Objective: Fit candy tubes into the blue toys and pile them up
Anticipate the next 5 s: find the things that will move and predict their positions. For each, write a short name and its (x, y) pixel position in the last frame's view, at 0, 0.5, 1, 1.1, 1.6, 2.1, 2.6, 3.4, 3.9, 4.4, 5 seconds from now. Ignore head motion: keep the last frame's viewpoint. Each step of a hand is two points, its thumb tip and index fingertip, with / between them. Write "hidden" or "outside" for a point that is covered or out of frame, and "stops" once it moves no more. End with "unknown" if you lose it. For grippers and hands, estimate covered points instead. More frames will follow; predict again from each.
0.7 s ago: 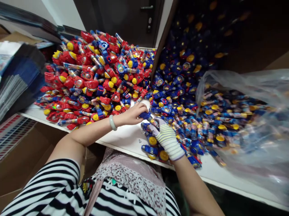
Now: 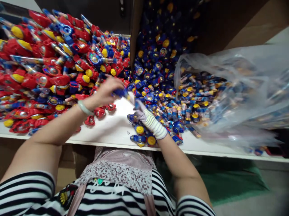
blue toy with yellow cap: (120, 92) (98, 34) (98, 34) (98, 34) hidden hidden hidden hidden hidden hidden hidden
candy tube: (133, 101) (86, 29) hidden hidden hidden hidden hidden hidden hidden hidden hidden
blue toy with yellow cap: hidden (135, 116) (129, 106) (128, 108) (126, 108) (63, 22) (58, 19) stops
blue toy with yellow cap: hidden hidden hidden hidden hidden (149, 99) (149, 96) (125, 111) (124, 111) (125, 107) (123, 109)
candy tube: hidden hidden hidden hidden hidden hidden (166, 99) (137, 121) (135, 122) (135, 118) (134, 118)
left hand: (120, 91)/(121, 85) (134, 119)/(139, 111) (130, 104)/(130, 101) (129, 105)/(128, 102) (129, 106)/(128, 102) (102, 46)/(96, 31) (147, 97)/(150, 92) (128, 114)/(128, 108) (128, 110)/(127, 107) (130, 109)/(128, 105) (127, 109)/(126, 106)
right hand: (137, 109)/(135, 107) (161, 100)/(164, 93) (136, 118)/(137, 115) (136, 118)/(136, 116) (131, 119)/(132, 122) (171, 99)/(172, 95) (165, 102)/(165, 96) (132, 124)/(136, 121) (130, 123)/(134, 125) (130, 118)/(133, 119) (129, 120)/(133, 121)

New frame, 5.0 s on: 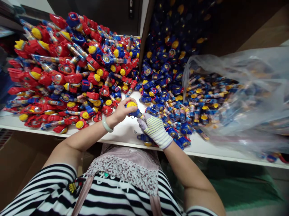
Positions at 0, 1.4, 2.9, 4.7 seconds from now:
blue toy with yellow cap: (133, 109) (78, 31) (78, 48) (78, 48)
blue toy with yellow cap: hidden hidden (141, 109) (108, 41)
candy tube: hidden hidden (151, 119) (97, 37)
left hand: (137, 109)/(135, 106) (109, 53)/(97, 34) (146, 111)/(145, 108) (148, 114)/(151, 108)
right hand: (138, 119)/(141, 121) (175, 101)/(176, 97) (147, 119)/(146, 119) (162, 114)/(163, 109)

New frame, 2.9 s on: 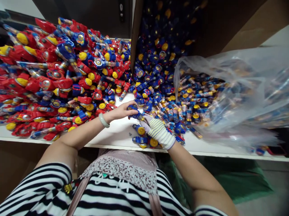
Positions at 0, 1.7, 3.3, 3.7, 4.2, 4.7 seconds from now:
blue toy with yellow cap: (134, 111) (95, 44) hidden hidden hidden hidden
candy tube: (144, 119) (84, 40) hidden hidden hidden hidden
blue toy with yellow cap: hidden (138, 111) (133, 109) (132, 106) (134, 111) (131, 112)
candy tube: hidden (159, 113) (153, 124) (144, 114) (143, 120) (141, 120)
left hand: (138, 112)/(137, 109) (141, 115)/(144, 109) (138, 103)/(137, 105) (138, 103)/(135, 103) (139, 109)/(137, 108) (135, 108)/(134, 108)
right hand: (140, 121)/(139, 121) (155, 114)/(156, 109) (146, 131)/(141, 127) (142, 116)/(142, 112) (139, 120)/(139, 121) (137, 121)/(137, 120)

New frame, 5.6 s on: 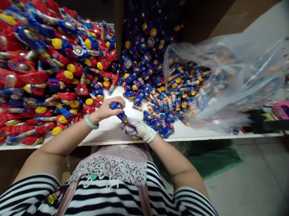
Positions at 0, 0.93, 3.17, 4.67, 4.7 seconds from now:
blue toy with yellow cap: hidden (132, 133) (132, 133) (123, 104) (123, 103)
right hand: (127, 113)/(123, 124) (156, 106)/(158, 99) (148, 102)/(150, 100) (129, 114)/(130, 113) (129, 114)/(129, 115)

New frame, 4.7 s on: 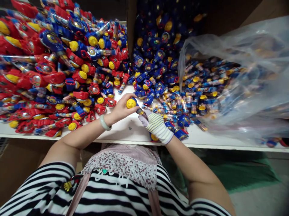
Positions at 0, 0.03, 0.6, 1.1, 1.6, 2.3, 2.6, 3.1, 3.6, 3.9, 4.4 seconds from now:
blue toy with yellow cap: (133, 104) (132, 104) (131, 96) hidden hidden hidden hidden hidden hidden hidden hidden
candy tube: (143, 114) (142, 114) (139, 108) hidden hidden hidden hidden hidden hidden hidden hidden
blue toy with yellow cap: hidden hidden hidden (157, 120) (138, 107) (134, 104) (132, 103) (125, 96) (117, 87) (111, 81) hidden
candy tube: hidden hidden hidden hidden (151, 121) (143, 119) (141, 118) (135, 117) (120, 87) (109, 65) hidden
blue toy with yellow cap: hidden hidden hidden hidden hidden hidden hidden hidden (158, 119) (155, 116) (138, 104)
candy tube: hidden hidden hidden hidden hidden hidden hidden hidden hidden (177, 112) (149, 114)
left hand: (138, 106)/(135, 98) (138, 107)/(136, 98) (135, 93)/(131, 83) (149, 129)/(156, 122) (139, 109)/(141, 99) (141, 111)/(139, 96) (140, 110)/(138, 97) unknown
right hand: (139, 115)/(139, 114) (138, 114)/(138, 115) (142, 109)/(140, 107) (173, 103)/(180, 99) (152, 121)/(151, 116) (144, 114)/(137, 121) (141, 114)/(137, 120) (138, 112)/(133, 117) (176, 108)/(180, 102) (176, 112)/(174, 107) (146, 116)/(146, 110)

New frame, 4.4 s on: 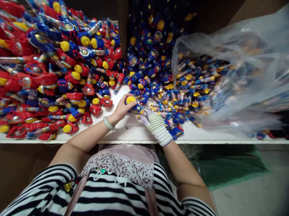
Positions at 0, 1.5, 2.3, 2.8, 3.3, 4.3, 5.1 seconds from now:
blue toy with yellow cap: (133, 103) (124, 108) outside hidden hidden hidden hidden
candy tube: (144, 113) (135, 110) outside hidden hidden hidden hidden
blue toy with yellow cap: hidden hidden hidden hidden (143, 95) (130, 106) (129, 107)
candy tube: hidden hidden hidden hidden hidden (144, 109) (139, 115)
left hand: (136, 102)/(133, 97) (113, 96)/(110, 92) (92, 14)/outside (137, 105)/(140, 102) (146, 99)/(144, 93) (130, 103)/(130, 102) (130, 103)/(130, 103)
right hand: (141, 115)/(141, 109) (134, 113)/(134, 108) (127, 94)/(126, 85) (158, 109)/(156, 106) (147, 109)/(147, 105) (140, 112)/(140, 107) (134, 113)/(136, 117)

